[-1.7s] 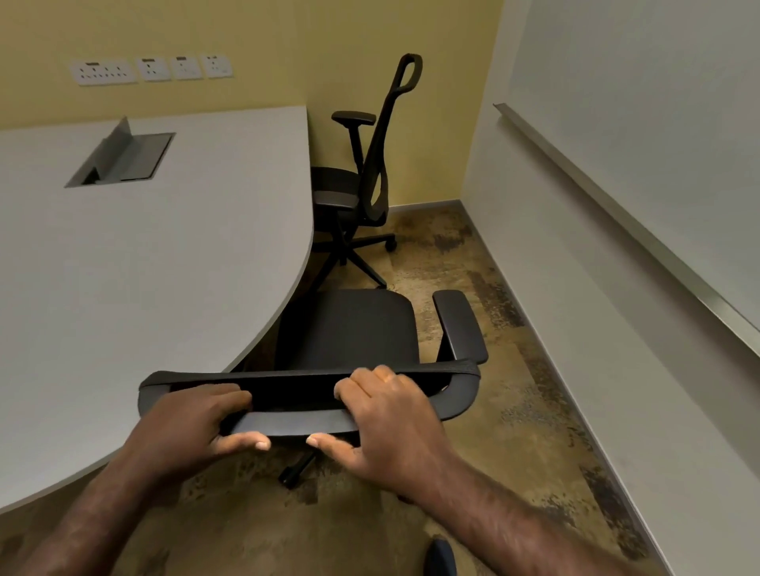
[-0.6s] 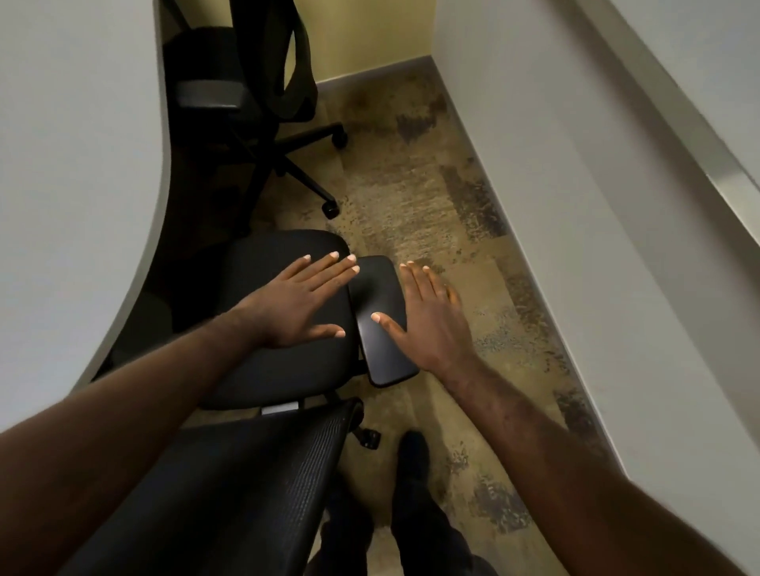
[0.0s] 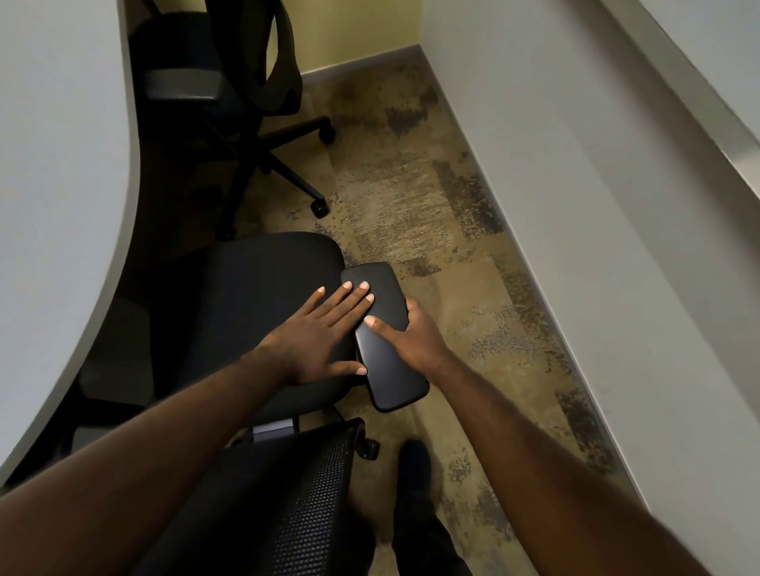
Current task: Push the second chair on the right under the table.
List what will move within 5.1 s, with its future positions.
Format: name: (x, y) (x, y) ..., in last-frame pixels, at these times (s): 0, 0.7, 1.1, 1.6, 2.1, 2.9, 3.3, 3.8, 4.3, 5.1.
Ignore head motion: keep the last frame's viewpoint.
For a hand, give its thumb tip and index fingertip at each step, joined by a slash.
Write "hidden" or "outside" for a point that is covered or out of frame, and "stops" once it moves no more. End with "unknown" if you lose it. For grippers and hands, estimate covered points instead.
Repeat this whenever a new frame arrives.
black mesh office chair: (267, 410) (270, 410) (269, 408) (268, 412) (220, 444) (220, 444) (220, 444) (209, 436) (223, 432) (246, 394)
left hand: (369, 367)/(368, 292) (366, 367)/(372, 295) (365, 373)/(373, 306) (355, 382)/(373, 320) (212, 417)/(214, 302) outside unknown
right hand: (366, 318)/(383, 299) (367, 333)/(377, 305) (369, 343)/(379, 315) (368, 358)/(388, 330) (276, 393)/(333, 284) unknown

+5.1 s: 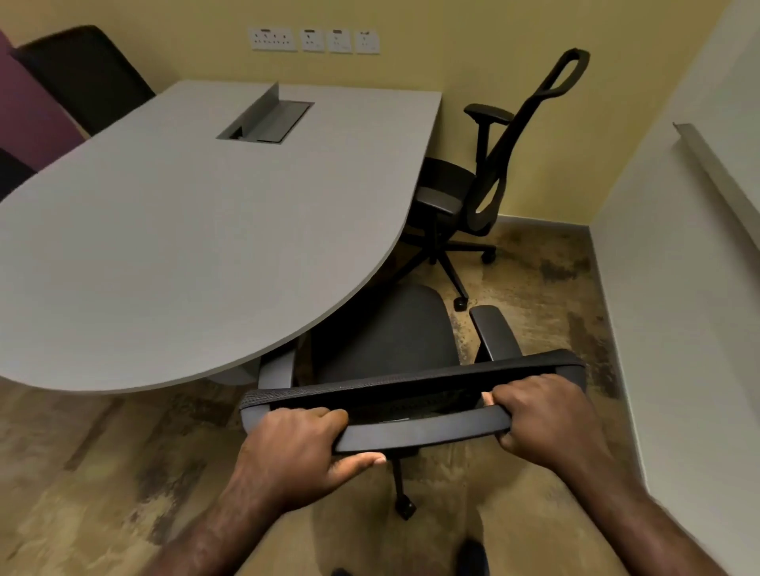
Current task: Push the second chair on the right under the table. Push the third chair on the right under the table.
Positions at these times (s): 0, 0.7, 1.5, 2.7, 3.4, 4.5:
black mesh office chair: (398, 386) (386, 333) (387, 294) (373, 277) (379, 269) (427, 207)
left hand: (379, 452)/(329, 447) (396, 334)/(350, 346) (413, 252)/(376, 273) (413, 214)/(385, 240) (425, 208)/(387, 208) (577, 103)/(529, 82)
right hand: (515, 442)/(514, 426) (472, 308)/(473, 298) (456, 227)/(457, 220) (432, 198)/(428, 190) (443, 198)/(424, 164) (597, 103)/(595, 56)

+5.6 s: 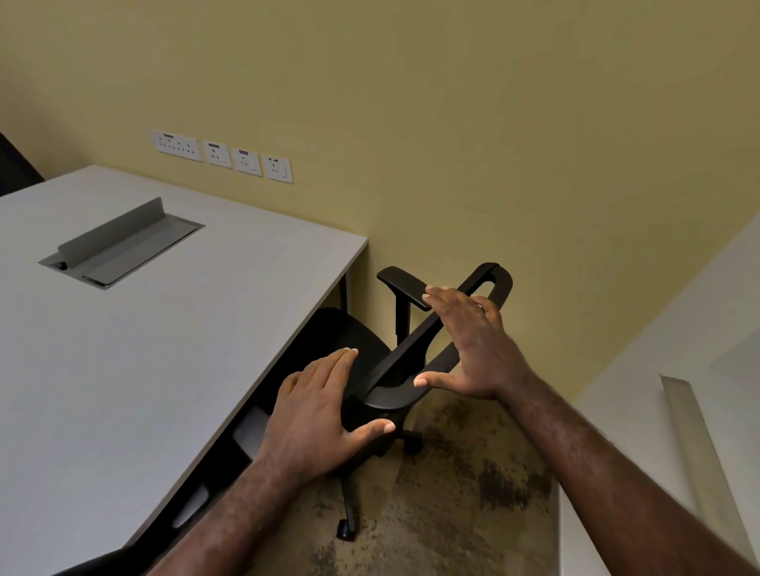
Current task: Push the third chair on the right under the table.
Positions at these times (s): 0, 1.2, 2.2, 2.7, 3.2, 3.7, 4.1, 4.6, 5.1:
black mesh office chair: (374, 374) (377, 376) (389, 390) (389, 390) (389, 390) (389, 390) (398, 377) (398, 370) (398, 366)
left hand: (393, 421)/(355, 342) (443, 387)/(413, 379) (432, 299)/(395, 265) (430, 260)/(402, 236) (401, 277)/(386, 249) (392, 289)/(381, 262) (395, 302)/(389, 270) (393, 307)/(388, 272) (391, 314)/(386, 281)
right hand: (412, 375)/(427, 295) (444, 358)/(447, 344) (448, 269)/(444, 247) (453, 229)/(444, 208) (424, 254)/(417, 234) (412, 275)/(406, 257) (398, 282)/(400, 264) (399, 284)/(392, 283) (397, 292)/(391, 290)

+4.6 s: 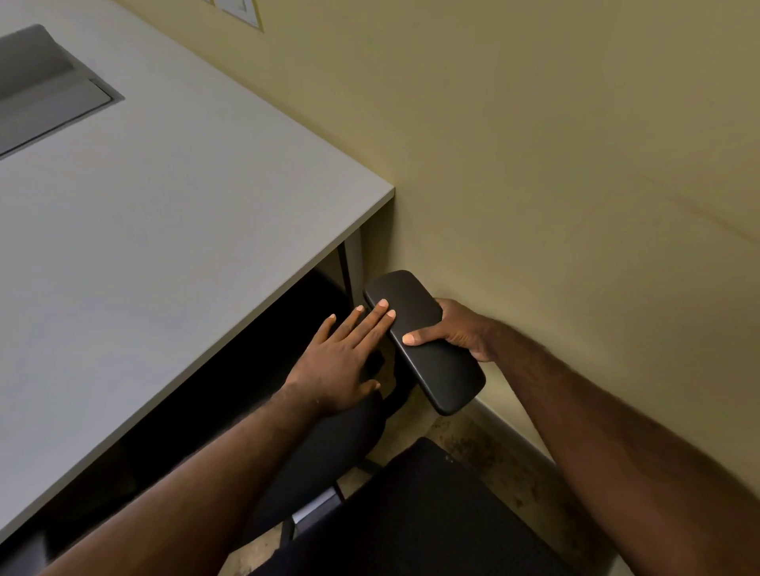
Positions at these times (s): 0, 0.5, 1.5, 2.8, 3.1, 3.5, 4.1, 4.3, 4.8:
black mesh office chair: (362, 487) (361, 487) (350, 491) outside outside outside (107, 514) (97, 470) (104, 445)
left hand: (383, 381)/(388, 308) (379, 386)/(385, 319) (363, 386)/(352, 318) unknown
right hand: (404, 344)/(403, 317) (401, 351)/(399, 324) (391, 356)/(401, 282) unknown

